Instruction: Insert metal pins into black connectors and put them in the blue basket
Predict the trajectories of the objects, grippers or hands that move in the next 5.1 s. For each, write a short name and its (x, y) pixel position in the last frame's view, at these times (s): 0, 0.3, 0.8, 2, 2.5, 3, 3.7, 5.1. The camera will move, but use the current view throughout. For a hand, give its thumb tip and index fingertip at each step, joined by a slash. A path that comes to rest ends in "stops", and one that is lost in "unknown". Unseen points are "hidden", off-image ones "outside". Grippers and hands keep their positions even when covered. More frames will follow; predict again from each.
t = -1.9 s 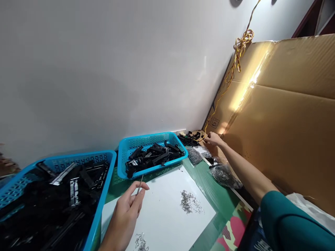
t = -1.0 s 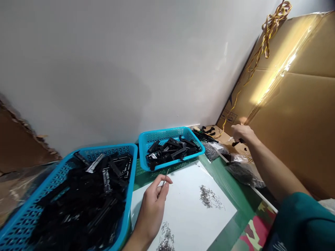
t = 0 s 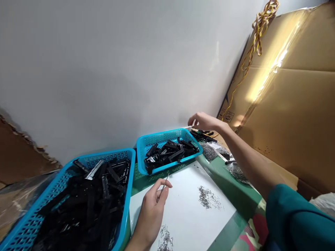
thin metal pick tool: (164, 185) (166, 186) (165, 187) (168, 192) (171, 194) (172, 195) (171, 198) (167, 189)
bunch of black connectors: (202, 136) hidden hidden (194, 135) (198, 138) (201, 119) (78, 180) hidden
left hand: (169, 184)/(170, 188) (170, 184)/(171, 191) (171, 184)/(171, 191) (172, 191)/(174, 197) (174, 197)/(177, 201) (173, 197)/(177, 201) (172, 203)/(177, 203) (175, 186)/(173, 194)
right hand: (191, 127)/(186, 128) (190, 142)/(186, 135) (188, 144)/(186, 138) (193, 146)/(187, 143) (198, 142)/(197, 141) (198, 120)/(202, 118) (91, 178)/(77, 181) (207, 140)/(205, 136)

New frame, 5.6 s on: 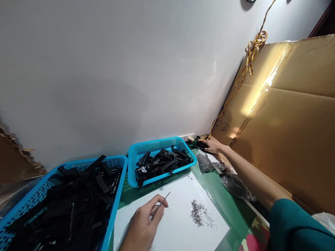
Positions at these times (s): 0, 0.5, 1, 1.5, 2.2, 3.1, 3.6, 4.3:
bunch of black connectors: (202, 144) (202, 144) (210, 148) (213, 139) (63, 178) hidden hidden hidden
bunch of black connectors: hidden hidden hidden hidden hidden hidden (196, 137) (205, 135)
right hand: (203, 149)/(201, 144) (203, 149)/(203, 143) (210, 150)/(208, 145) (213, 143)/(210, 140) (74, 195)/(58, 183) (198, 139)/(198, 135) (192, 140)/(192, 136) (200, 140)/(200, 136)

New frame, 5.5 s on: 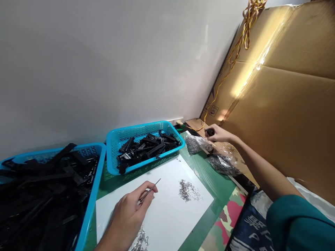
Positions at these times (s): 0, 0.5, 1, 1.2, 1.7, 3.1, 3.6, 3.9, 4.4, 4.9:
thin metal pick tool: (150, 191) (151, 189) (153, 191) (149, 201) (156, 205) hidden hidden hidden hidden hidden
bunch of black connectors: (210, 132) (217, 150) (222, 138) (186, 154) (27, 202) hidden hidden hidden hidden hidden
long black plastic connector: hidden hidden hidden hidden hidden (180, 210) (177, 200) (177, 203) (174, 208) (174, 211)
left hand: (155, 189)/(155, 195) (156, 188)/(155, 194) (154, 192)/(156, 198) (153, 202)/(159, 203) (164, 204)/(160, 204) (176, 220)/(172, 198) (173, 208)/(169, 203) (175, 209)/(178, 200) (176, 218)/(181, 210) (178, 223)/(183, 211)
right hand: (203, 138)/(204, 136) (213, 157)/(213, 155) (213, 133)/(214, 139) (175, 147)/(183, 154) outside (181, 209)/(180, 209) (212, 193)/(213, 197) (210, 201)/(210, 203) (212, 198)/(211, 201) (212, 198)/(213, 204)

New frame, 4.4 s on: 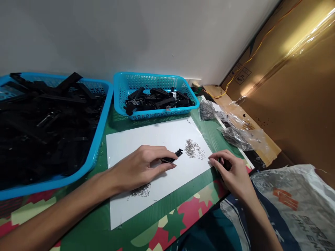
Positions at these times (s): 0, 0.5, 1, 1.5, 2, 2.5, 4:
long black plastic connector: (172, 156) (172, 159) (169, 143) (166, 142) (170, 151) (172, 157) (167, 154)
left hand: (173, 165)/(179, 160) (175, 168)/(180, 161) (172, 152)/(173, 157) (169, 151)/(168, 157) (170, 156)/(179, 144) (170, 164)/(179, 156) (173, 161)/(178, 156)
right hand: (212, 158)/(209, 161) (211, 159)/(211, 163) (177, 154)/(179, 147) (170, 151)/(169, 153) (187, 148)/(190, 155) (181, 153)/(186, 159) (185, 142)/(184, 147)

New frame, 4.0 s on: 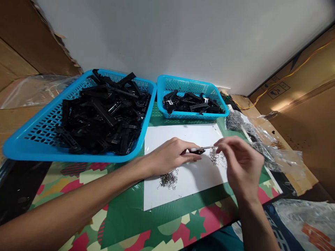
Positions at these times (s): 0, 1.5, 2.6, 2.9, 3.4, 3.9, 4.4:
long black plastic connector: (196, 151) (197, 152) (189, 131) stops
left hand: (202, 158)/(205, 155) (191, 154)/(204, 152) (193, 135)/(198, 131) (192, 135)/(198, 134) (193, 136)/(198, 135) stops
right hand: (220, 142)/(218, 147) (224, 138)/(223, 143) (181, 171)/(177, 174) (181, 170)/(178, 173) (180, 176)/(176, 177) (191, 167)/(190, 171) (189, 173)/(186, 175)

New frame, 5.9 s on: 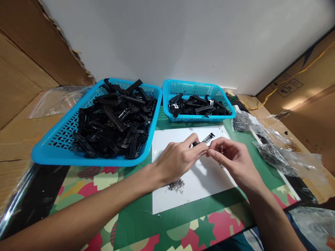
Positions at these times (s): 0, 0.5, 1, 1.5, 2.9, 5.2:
thin metal pick tool: hidden hidden (229, 158) hidden (208, 135) hidden
long black plastic connector: (204, 140) (209, 136) (208, 139) (208, 141) (202, 147) hidden
left hand: (202, 152)/(205, 152) (203, 149)/(211, 141) (203, 150)/(204, 144) (200, 149)/(202, 150) (197, 151)/(200, 149) unknown
right hand: (207, 151)/(210, 154) (218, 147)/(217, 147) (211, 153)/(208, 154) (207, 153)/(205, 154) (204, 130)/(208, 138) (159, 120)/(160, 125)

